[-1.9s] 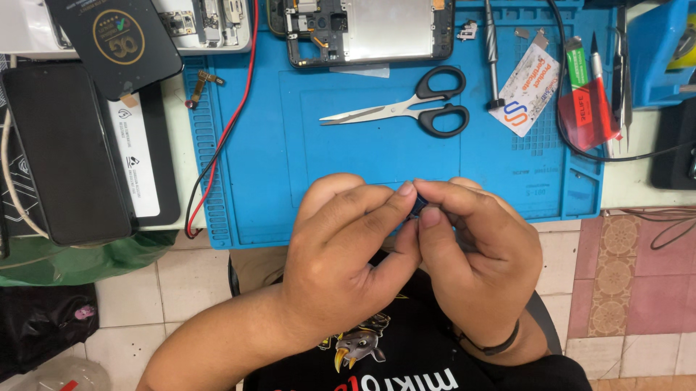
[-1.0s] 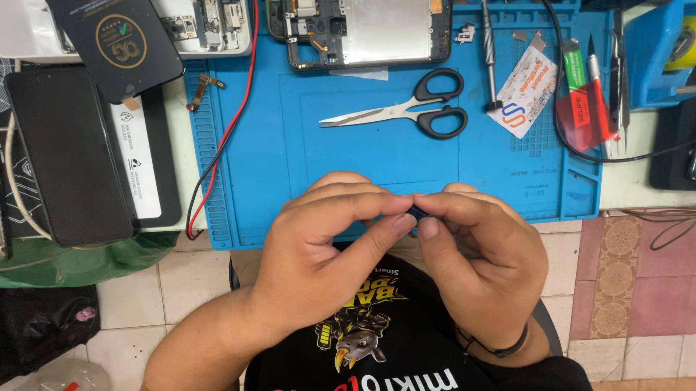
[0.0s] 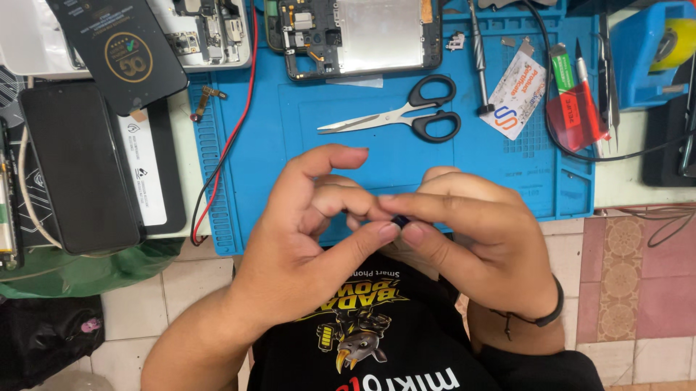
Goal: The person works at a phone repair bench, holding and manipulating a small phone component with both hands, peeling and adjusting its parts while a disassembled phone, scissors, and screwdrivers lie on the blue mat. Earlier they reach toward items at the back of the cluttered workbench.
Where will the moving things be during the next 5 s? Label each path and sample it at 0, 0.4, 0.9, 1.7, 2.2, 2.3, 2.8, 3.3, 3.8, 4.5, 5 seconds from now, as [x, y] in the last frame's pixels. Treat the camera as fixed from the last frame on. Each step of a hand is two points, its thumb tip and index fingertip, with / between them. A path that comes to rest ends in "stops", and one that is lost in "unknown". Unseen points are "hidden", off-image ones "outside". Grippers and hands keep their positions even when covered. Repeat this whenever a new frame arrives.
small phone component with flex cable: [399, 222] [395, 195] [365, 202] [374, 178] [412, 113] [406, 114] [404, 127] [412, 148] [404, 155] [404, 167] [402, 175]
left hand: [388, 237]/[360, 158] [378, 231]/[369, 203] [356, 228]/[365, 209] [368, 208]/[323, 187] [394, 160]/[318, 135] [394, 156]/[324, 135] [388, 171]/[312, 161] [398, 187]/[308, 178] [388, 193]/[304, 184] [394, 202]/[317, 205] [387, 206]/[319, 182]
right hand: [409, 230]/[397, 195] [413, 209]/[417, 184] [393, 224]/[391, 201] [397, 198]/[420, 165] [444, 147]/[469, 96] [436, 145]/[453, 98] [434, 159]/[486, 127] [443, 169]/[495, 151] [438, 181]/[480, 165] [433, 190]/[465, 172] [435, 202]/[428, 195]

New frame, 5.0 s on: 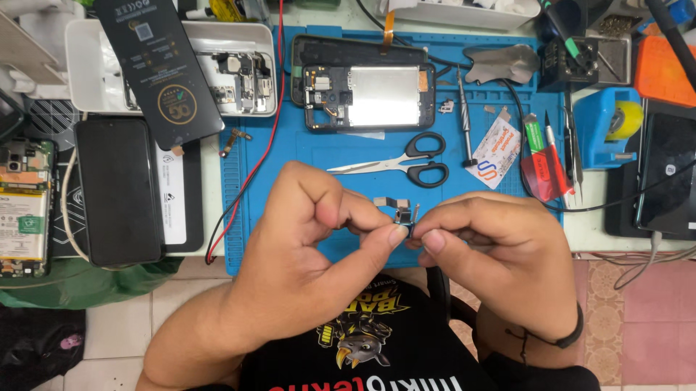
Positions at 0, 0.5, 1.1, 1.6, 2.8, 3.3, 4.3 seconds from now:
small phone component with flex cable: [403, 215] [410, 228] [402, 228] [399, 233] [380, 239] [378, 235] [377, 261]
left hand: [391, 240]/[338, 217] [394, 250]/[349, 227] [390, 249]/[343, 232] [390, 251]/[338, 243] [369, 261]/[324, 247] [368, 259]/[323, 233] [363, 279]/[322, 239]
right hand: [430, 239]/[424, 232] [424, 249]/[430, 242] [414, 248]/[423, 241] [410, 251]/[418, 248] [390, 259]/[392, 251] [392, 255]/[398, 243] [385, 274]/[412, 254]

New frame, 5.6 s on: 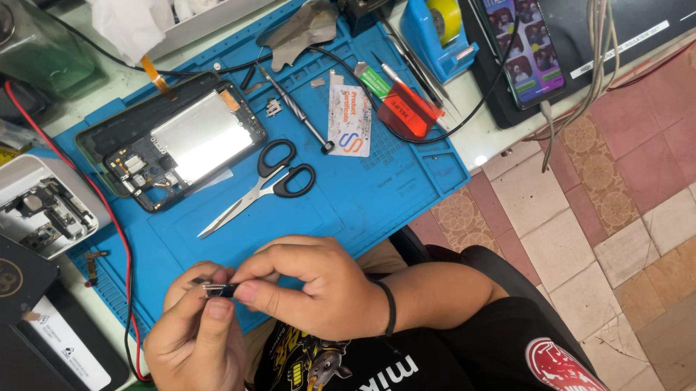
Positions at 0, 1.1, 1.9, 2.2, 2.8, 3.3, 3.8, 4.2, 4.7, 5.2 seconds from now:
small phone component with flex cable: [217, 289] [224, 281] [230, 273] [239, 270] [243, 269] [246, 267] [257, 261] [258, 261] [258, 271] [234, 281]
red translucent plastic sheet: [409, 113] [409, 113] [409, 113] [409, 113] [416, 97] [372, 131] stops
left hand: [225, 304]/[217, 290] [229, 296]/[182, 306] [233, 289]/[191, 293] [242, 286]/[197, 284] [245, 286]/[206, 283] [249, 284]/[210, 280] [259, 277]/[225, 271] [260, 278]/[227, 272] [259, 291]/[221, 283] [233, 296]/[191, 287]
right hand: [245, 294]/[241, 280] [250, 287]/[255, 276] [343, 347]/[341, 348] [388, 96]/[391, 88] [408, 90]/[412, 73] [319, 75]/[313, 65] [257, 25]/[287, 22] outside [277, 82]/[274, 76] [266, 85]/[260, 86]

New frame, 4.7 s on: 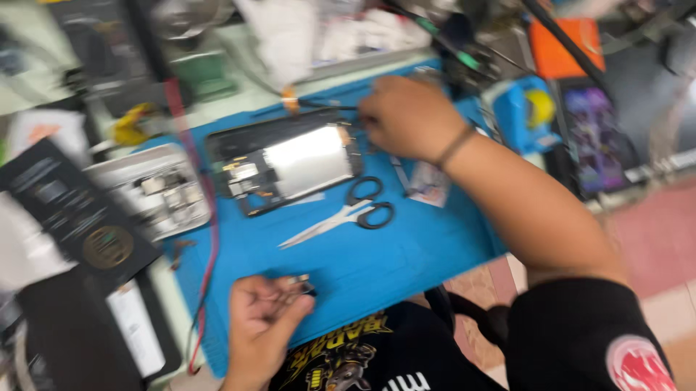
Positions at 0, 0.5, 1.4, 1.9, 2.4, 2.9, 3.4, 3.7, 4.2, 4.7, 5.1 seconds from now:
small phone component with flex cable: [306, 287] [278, 290] [274, 289] [304, 282] [302, 305] [301, 325] [304, 336] [307, 336] [317, 347] [322, 341] [324, 342]
thin metal blade: hidden hidden hidden hidden [367, 303] [352, 337] [354, 347] [356, 345] [340, 352] hidden hidden
left hand: [303, 306]/[271, 290] [275, 304]/[241, 288] [271, 299]/[236, 284] [304, 302]/[253, 296] [308, 328]/[248, 327] [306, 348]/[241, 350] [312, 358]/[242, 358] [317, 359]/[244, 361] [329, 366]/[247, 375] stops
right hand: [370, 124]/[368, 118] [354, 122]/[347, 121] [349, 139]/[348, 125] [382, 123]/[384, 105] [378, 311]/[395, 291] [348, 349]/[370, 338] [342, 358]/[365, 352] [343, 351]/[367, 345] [350, 348]/[359, 331] [352, 349]/[365, 334] [356, 347]/[365, 332]

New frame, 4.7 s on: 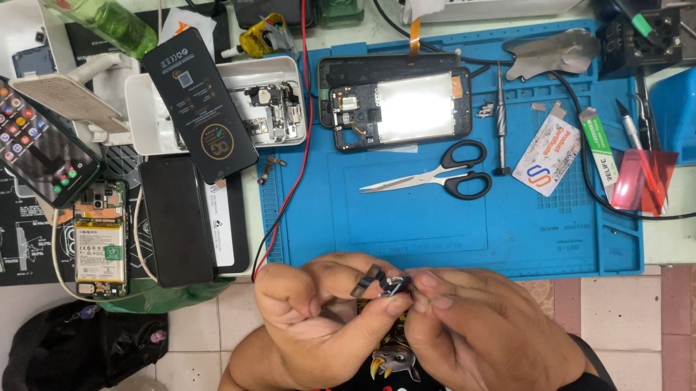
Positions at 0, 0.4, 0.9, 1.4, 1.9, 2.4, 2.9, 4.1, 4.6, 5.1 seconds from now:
small phone component with flex cable: [391, 283] [393, 285] [390, 286] [390, 291] [389, 293] [390, 294] [389, 296] [393, 302] stops
thin metal blade: hidden hidden hidden hidden hidden hidden [409, 306] [413, 314] stops
left hand: [396, 307]/[312, 293] [394, 309]/[316, 291] [391, 309]/[314, 287] [388, 311]/[313, 290] [387, 311]/[311, 292] [386, 311]/[312, 291] [385, 313]/[312, 293] stops
right hand: [417, 304]/[443, 289] [421, 304]/[443, 287] [416, 302]/[433, 289] [417, 308]/[438, 294] [416, 313]/[440, 299] [419, 320]/[439, 305] [418, 319]/[443, 308] [423, 321]/[449, 310] [426, 325]/[453, 312] [427, 329]/[452, 317]

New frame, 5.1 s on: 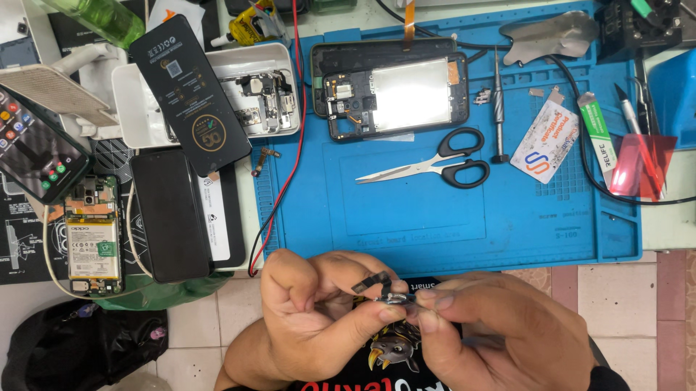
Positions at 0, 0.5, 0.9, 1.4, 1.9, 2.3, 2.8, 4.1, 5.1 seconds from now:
small phone component with flex cable: [393, 295] [392, 297] [379, 272] [377, 261] [388, 246] [400, 255] [411, 266] [421, 270] [369, 239]
left hand: [385, 308]/[315, 286] [386, 310]/[315, 288] [375, 291]/[307, 274] [367, 282]/[306, 264] [378, 271]/[317, 252] [390, 278]/[328, 258] [402, 290]/[337, 270] [410, 293]/[347, 272] [359, 263]/[305, 249]
right hand: [425, 318]/[450, 306] [424, 316]/[451, 303] [469, 281]/[501, 271] [580, 90]/[572, 83] [556, 43]/[550, 35] [454, 251]/[447, 218] [447, 279]/[444, 241] [450, 283]/[453, 257] [557, 109]/[557, 97]

